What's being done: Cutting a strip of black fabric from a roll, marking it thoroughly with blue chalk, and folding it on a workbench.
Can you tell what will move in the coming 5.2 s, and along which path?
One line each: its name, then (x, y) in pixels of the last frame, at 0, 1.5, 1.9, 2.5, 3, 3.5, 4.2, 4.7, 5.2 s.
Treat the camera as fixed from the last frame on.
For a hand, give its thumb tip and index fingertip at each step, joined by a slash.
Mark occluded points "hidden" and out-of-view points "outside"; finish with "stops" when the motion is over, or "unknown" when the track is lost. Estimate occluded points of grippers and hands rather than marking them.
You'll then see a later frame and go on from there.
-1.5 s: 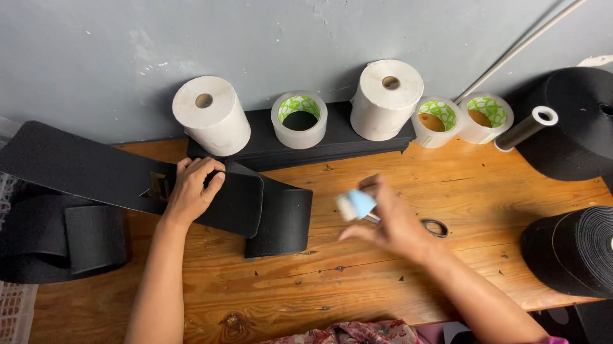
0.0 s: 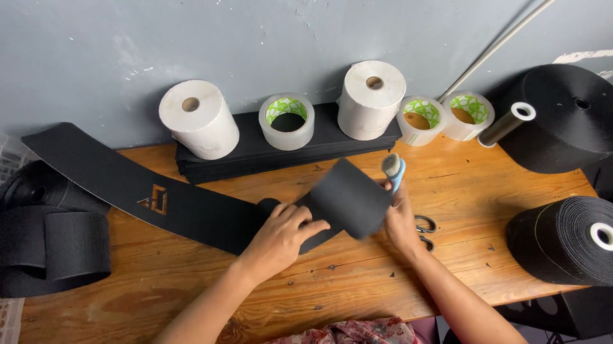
small light-blue brush: (397, 176) (335, 203) (386, 171) (380, 171) (366, 180) (359, 187) (399, 166) (394, 176) (401, 208)
plain black fabric strip: (335, 203) (316, 208) (301, 206) (311, 204) (315, 204) (311, 208) (313, 208) stops
left hand: (299, 231)/(324, 223) (341, 237)/(342, 224) (306, 242)/(309, 211) (316, 236)/(321, 208) (315, 237)/(325, 212) (310, 240)/(321, 214) stops
right hand: (380, 185)/(383, 187) (342, 215)/(344, 205) (390, 178)/(392, 168) (385, 176)/(391, 176) (367, 186)/(378, 186) (362, 192)/(366, 184) (399, 169)/(408, 166) (400, 179)/(403, 172) (409, 205)/(402, 204)

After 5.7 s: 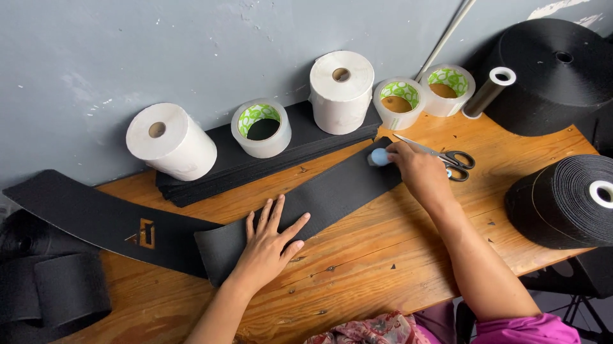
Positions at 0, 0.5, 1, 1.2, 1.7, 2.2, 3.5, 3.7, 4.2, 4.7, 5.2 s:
small light-blue brush: (384, 158) (360, 166) (344, 180) (370, 163) (399, 153) (368, 173) (354, 173) (353, 174) (304, 203) (271, 227) (281, 207)
plain black fabric strip: (297, 208) (299, 209) (307, 211) (305, 211) (305, 211) (303, 206) (334, 182) (338, 181) (318, 187) (325, 188) (315, 196)
left hand: (300, 242)/(308, 215) (302, 242)/(311, 216) (306, 246)/(316, 219) (306, 246)/(315, 218) (305, 244)/(314, 217) (304, 241)/(311, 213) (267, 225)/(263, 212) (259, 229)/(256, 202) (266, 230)/(227, 196) (267, 240)/(252, 215) (243, 217)/(262, 230)
right hand: (391, 156)/(393, 152) (365, 171)/(364, 160) (348, 186)/(347, 175) (375, 166)/(376, 158) (405, 155)/(409, 148) (374, 177)/(374, 166) (359, 177)/(363, 169) (359, 178)/(362, 168) (307, 201)/(308, 199) (272, 240)/(277, 224) (283, 216)/(288, 202)

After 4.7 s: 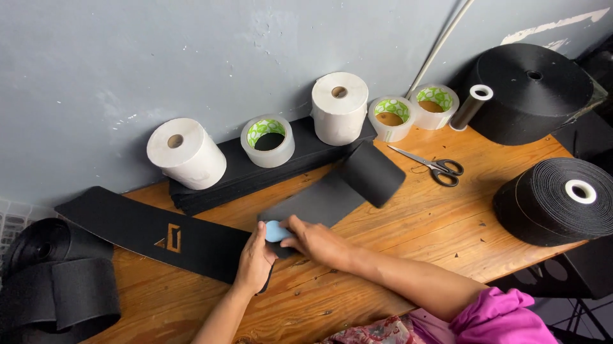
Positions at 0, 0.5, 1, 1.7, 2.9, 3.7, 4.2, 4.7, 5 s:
small light-blue brush: (281, 231) (290, 212) (278, 229) (295, 207) (356, 188) (387, 163) (344, 194) (370, 175) (356, 189)
plain black fabric strip: (330, 196) (322, 202) (315, 206) (319, 198) (298, 206) stops
left hand: (275, 249)/(261, 223) (255, 222)/(272, 235) (254, 222)/(275, 232) (262, 226)/(263, 239) (218, 230)/(221, 218) (209, 230)/(218, 221) (206, 236)/(216, 229) stops
right hand: (282, 243)/(286, 229) (293, 220)/(297, 207) (284, 237)/(291, 225) (307, 211)/(308, 201) (359, 191)/(360, 179) (383, 170)/(387, 159) (344, 201)/(346, 189) (371, 180)/(374, 170) (353, 197)/(355, 185)

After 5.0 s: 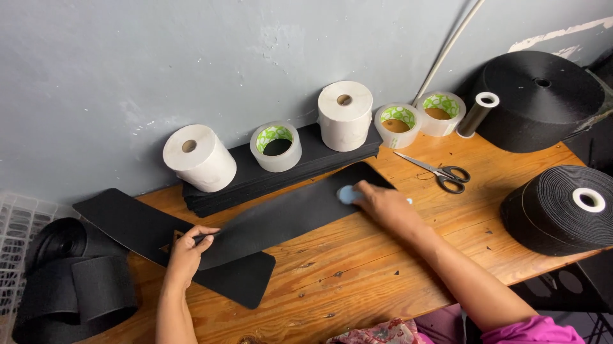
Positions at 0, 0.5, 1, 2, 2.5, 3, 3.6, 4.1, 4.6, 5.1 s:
small light-blue brush: (351, 195) (384, 172) (354, 198) (366, 177) (355, 175) (355, 175) (305, 211) (279, 212) (272, 238) (291, 224)
plain black fabric strip: (297, 211) (300, 211) (287, 219) (279, 212) (294, 209) (308, 205) (305, 199) (303, 193) (305, 198) (306, 197)
left hand: (212, 236)/(220, 233) (214, 237)/(223, 230) (205, 245)/(215, 240) (166, 261)/(179, 224) (200, 227)/(200, 225) (217, 229)/(216, 223) (221, 227)/(220, 220) (220, 225)/(218, 218) stops
right hand: (355, 203)/(357, 191) (390, 181)/(392, 170) (357, 202)/(359, 194) (380, 186)/(376, 185) (393, 168)/(389, 168) (394, 175)/(400, 168) (332, 205)/(325, 195) (304, 206)/(300, 198) (305, 227)/(295, 224) (323, 216)/(315, 211)

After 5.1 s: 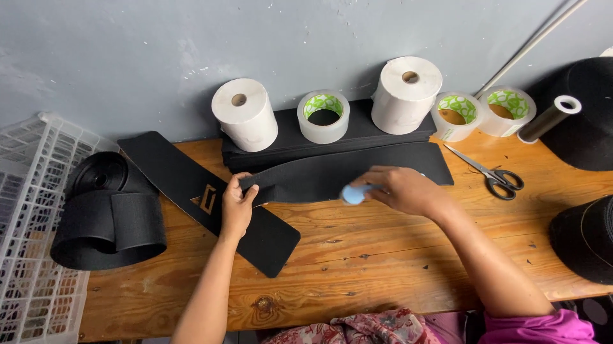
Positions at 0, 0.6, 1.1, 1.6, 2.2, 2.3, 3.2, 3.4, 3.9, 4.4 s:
small light-blue brush: (358, 193) (372, 179) (362, 173) (363, 190) (349, 248) (344, 209) (352, 192) (382, 182) (356, 199) (356, 179)
plain black fabric strip: (345, 173) (344, 171) (346, 174) (341, 171) (340, 176) (339, 171) (340, 176) (338, 181) (316, 197) (319, 194)
left hand: (254, 186)/(252, 176) (254, 186)/(252, 176) (254, 187)/(253, 176) (253, 186)/(251, 177) (252, 186)/(250, 176) (251, 186)/(249, 176) (255, 189)/(252, 176) (252, 204)/(250, 186) (334, 205)/(334, 180) (339, 212)/(336, 186)
right hand: (366, 195)/(357, 188) (378, 188)/(369, 178) (357, 187)/(350, 169) (356, 195)/(347, 183) (347, 248)/(335, 241) (345, 213)/(336, 202) (353, 196)/(348, 178) (380, 189)/(379, 171) (353, 206)/(353, 190) (351, 192)/(349, 173)

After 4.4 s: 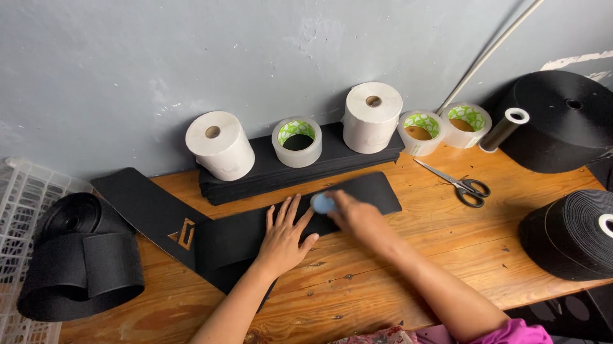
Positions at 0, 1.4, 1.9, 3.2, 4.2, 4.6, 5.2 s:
small light-blue brush: (326, 204) (381, 171) (413, 190) (362, 191) (357, 186) (356, 197) (391, 183)
left hand: (319, 234)/(314, 209) (312, 239)/(313, 214) (309, 242)/(312, 216) (306, 237)/(320, 215) stops
right hand: (330, 213)/(326, 195) (388, 182)/(387, 165) (418, 195)/(409, 182) (361, 189)/(363, 182) (363, 191)/(361, 179) (362, 200)/(359, 189) (395, 190)/(393, 177)

